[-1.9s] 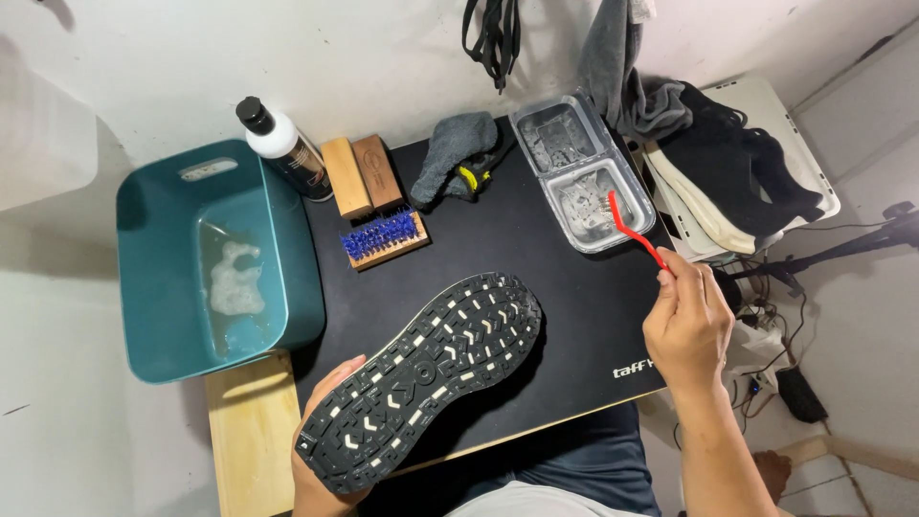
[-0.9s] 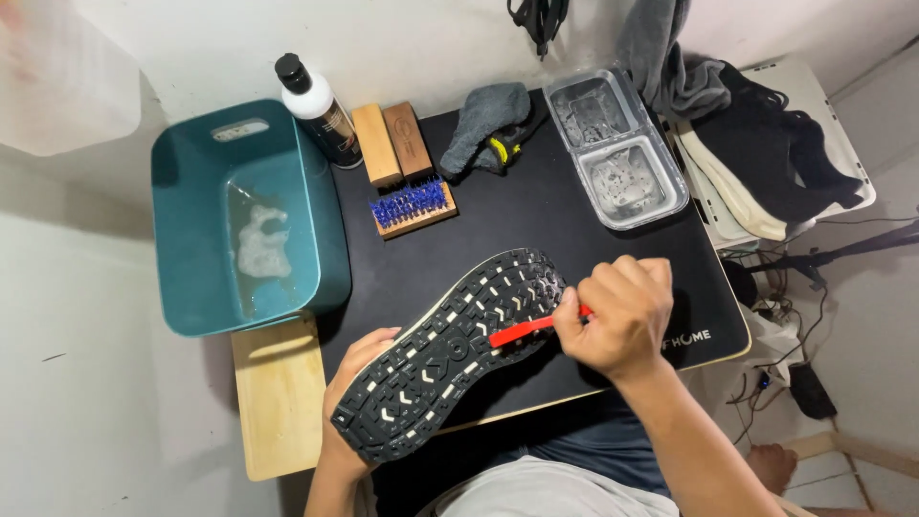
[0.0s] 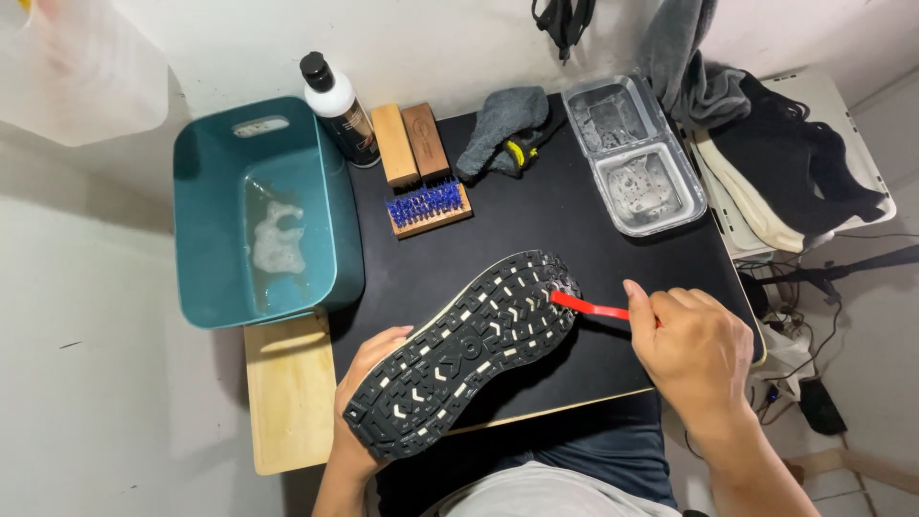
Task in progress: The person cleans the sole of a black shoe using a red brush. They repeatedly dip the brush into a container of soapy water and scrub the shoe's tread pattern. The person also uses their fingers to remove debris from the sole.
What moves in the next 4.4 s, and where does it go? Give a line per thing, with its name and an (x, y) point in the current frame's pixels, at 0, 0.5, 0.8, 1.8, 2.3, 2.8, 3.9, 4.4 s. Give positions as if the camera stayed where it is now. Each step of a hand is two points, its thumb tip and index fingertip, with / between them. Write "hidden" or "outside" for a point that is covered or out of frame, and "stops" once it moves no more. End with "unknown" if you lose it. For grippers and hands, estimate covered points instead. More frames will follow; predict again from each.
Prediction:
black shoe with treaded sole: (462, 353) (463, 350) (463, 350) (466, 351) (467, 345) (467, 345) (453, 374) (433, 363)
red toothbrush: (610, 312) (597, 310) (596, 328) (609, 306) (637, 291) (633, 316) (633, 316) hidden
left hand: (418, 395)/(408, 346) (419, 393)/(405, 345) (417, 392)/(407, 347) (417, 389)/(409, 345) (422, 390)/(407, 341) (418, 387)/(407, 341) (418, 396)/(397, 338) (408, 411)/(387, 352)
right hand: (635, 285)/(665, 339) (623, 286)/(648, 343) (614, 300)/(651, 358) (639, 282)/(663, 337) (651, 300)/(662, 311) (573, 333)/(571, 327) (282, 308)/(325, 316) (498, 270)/(458, 228)

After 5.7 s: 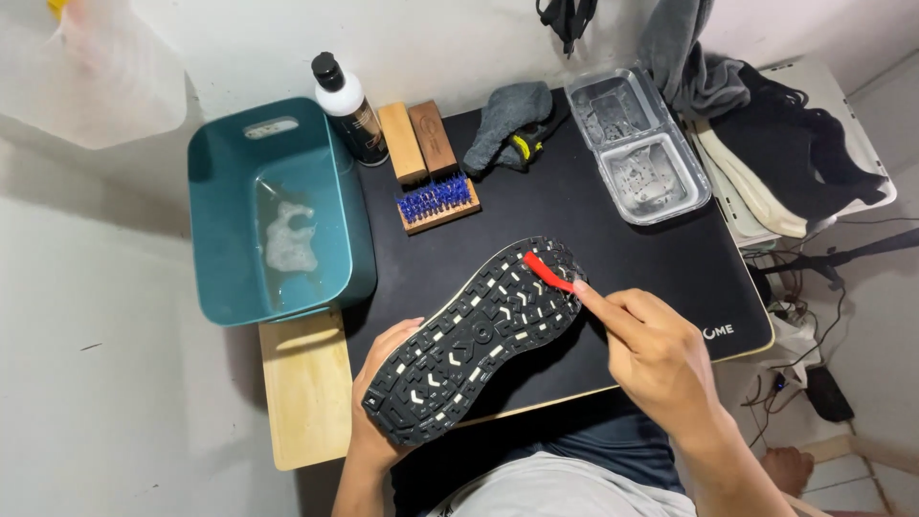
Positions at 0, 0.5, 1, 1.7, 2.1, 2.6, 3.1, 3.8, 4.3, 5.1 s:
red toothbrush: (569, 287) (598, 310) (596, 277) (606, 283) (601, 281) (601, 278) (596, 285) (618, 314) (595, 310) (586, 307)
left hand: (435, 395)/(419, 334) (433, 375)/(424, 333) (438, 382)/(425, 334) (438, 383)/(425, 334) (438, 377)/(426, 336) (438, 379)/(425, 334) (437, 379)/(424, 334) (438, 384)/(425, 335) stops
right hand: (621, 311)/(579, 285) (658, 326)/(608, 303) (653, 297)/(606, 272) (657, 302)/(616, 281) (650, 302)/(611, 277) (651, 301)/(613, 275) (619, 313)/(607, 281) (663, 331)/(629, 312) (640, 327)/(601, 306) (637, 328)/(595, 304)

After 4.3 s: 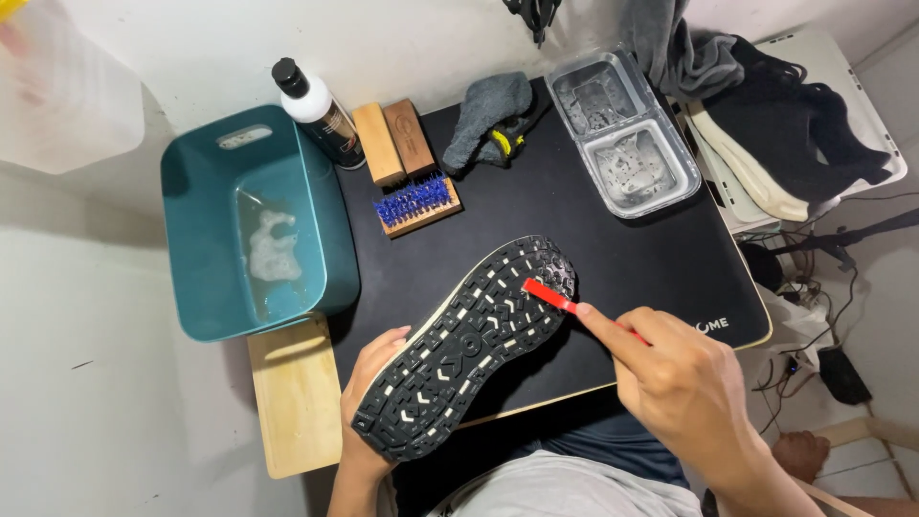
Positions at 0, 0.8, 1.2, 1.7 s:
red toothbrush: (577, 310) (568, 307) (569, 307) (556, 329)
right hand: (624, 327)/(581, 307) (620, 327)/(575, 305) (616, 328)/(575, 305) (615, 365)/(565, 327)

